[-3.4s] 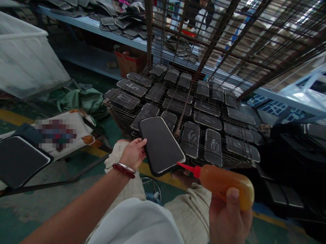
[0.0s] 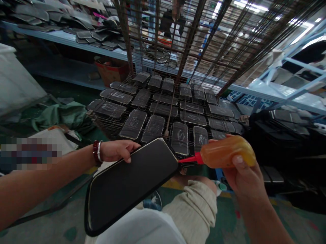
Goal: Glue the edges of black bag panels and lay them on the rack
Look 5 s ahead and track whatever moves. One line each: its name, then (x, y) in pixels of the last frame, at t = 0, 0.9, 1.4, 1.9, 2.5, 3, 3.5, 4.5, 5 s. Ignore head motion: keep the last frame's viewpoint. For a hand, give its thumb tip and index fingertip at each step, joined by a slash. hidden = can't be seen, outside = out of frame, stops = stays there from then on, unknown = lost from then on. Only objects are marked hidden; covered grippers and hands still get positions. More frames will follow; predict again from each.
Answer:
amber glue bottle with red nozzle: (225, 153) (222, 160) (212, 167) (203, 178) (196, 191) (203, 188) (187, 176) (193, 164) (187, 158)
black bag panel with white edging: (131, 184) (142, 179) (144, 177) (146, 173) (146, 165) (145, 154) (147, 156) (155, 169) (158, 167)
left hand: (128, 165)/(148, 158) (138, 160)/(153, 152) (139, 159)/(152, 152) (139, 158)/(152, 149) (138, 154)/(149, 147) (136, 148)/(144, 140) (140, 153)/(141, 145) (149, 158)/(153, 150) (154, 156)/(157, 147)
right hand: (235, 154)/(231, 136) (231, 158)/(230, 152) (220, 165)/(217, 157) (210, 177)/(209, 166) (204, 193)/(204, 173) (210, 190)/(211, 174) (198, 171)/(193, 165) (200, 168)/(204, 150) (193, 158)/(196, 145)

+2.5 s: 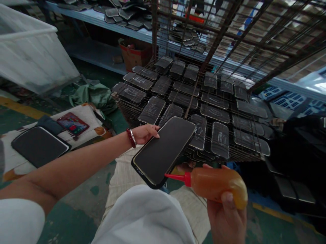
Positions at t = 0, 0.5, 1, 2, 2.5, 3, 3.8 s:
amber glue bottle with red nozzle: (216, 186) (225, 185) (206, 169) (216, 159) (209, 152) (207, 150) (204, 149)
black bag panel with white edging: (164, 150) (163, 140) (165, 143) (172, 157) (174, 156) (173, 148) (174, 139)
left hand: (158, 139)/(168, 134) (156, 133)/(163, 126) (159, 138)/(160, 131) (169, 144)/(173, 137) (173, 143)/(177, 135) (172, 137)/(175, 131) (168, 134)/(171, 135)
right hand: (227, 190)/(227, 170) (235, 189)/(235, 173) (220, 166)/(213, 161) (227, 164)/(232, 147) (217, 153)/(221, 140) unknown

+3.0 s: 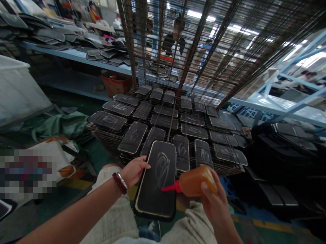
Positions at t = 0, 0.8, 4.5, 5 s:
black bag panel with white edging: (158, 179) (159, 165) (153, 143) (153, 143)
black bag panel with white edging: (5, 208) (5, 208) hidden outside
left hand: (152, 170)/(155, 161) (150, 163)/(154, 164) unknown

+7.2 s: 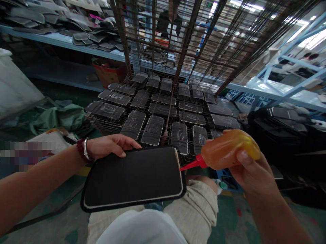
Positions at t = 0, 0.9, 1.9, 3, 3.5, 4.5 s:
amber glue bottle with red nozzle: (228, 150) (233, 155) (221, 160) (211, 164) (202, 176) (205, 160)
black bag panel with white edging: (134, 178) (141, 173) (147, 173) (149, 170) (150, 166) (149, 161)
left hand: (126, 157)/(142, 150) (130, 155)/(142, 144) (136, 159)/(143, 149) (137, 159)/(144, 148) (136, 159)/(142, 149) (135, 157)/(140, 145)
right hand: (240, 150)/(232, 135) (246, 152)/(238, 144) (231, 157)/(227, 152) (218, 162)/(217, 157) (208, 176)/(210, 166) (209, 160)/(213, 150)

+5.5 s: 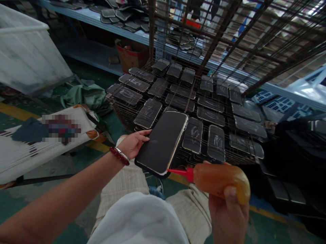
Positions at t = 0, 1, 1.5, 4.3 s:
amber glue bottle with red nozzle: (220, 182) (231, 181) (217, 186) (236, 148)
black bag panel with white edging: (162, 143) (165, 138) (165, 140) (146, 159)
left hand: (149, 140)/(153, 130) (154, 146)/(153, 139) (156, 146)/(154, 139) (136, 149)/(152, 140)
right hand: (230, 183)/(230, 167) (237, 183)/(243, 176) (223, 191)/(233, 177) (255, 141)/(238, 135)

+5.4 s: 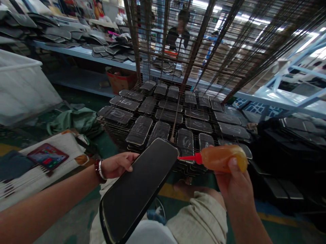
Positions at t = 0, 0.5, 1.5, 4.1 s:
amber glue bottle with red nozzle: (222, 159) (216, 166) (203, 187) (201, 167)
black bag panel with white edging: (140, 190) (144, 188) (150, 177) (159, 178)
left hand: (130, 173)/(147, 164) (135, 171)/(150, 162) (139, 167)/(152, 160) (153, 169)/(160, 158)
right hand: (232, 156)/(229, 147) (224, 163)/(222, 159) (210, 186)/(210, 171) (208, 174)/(212, 158)

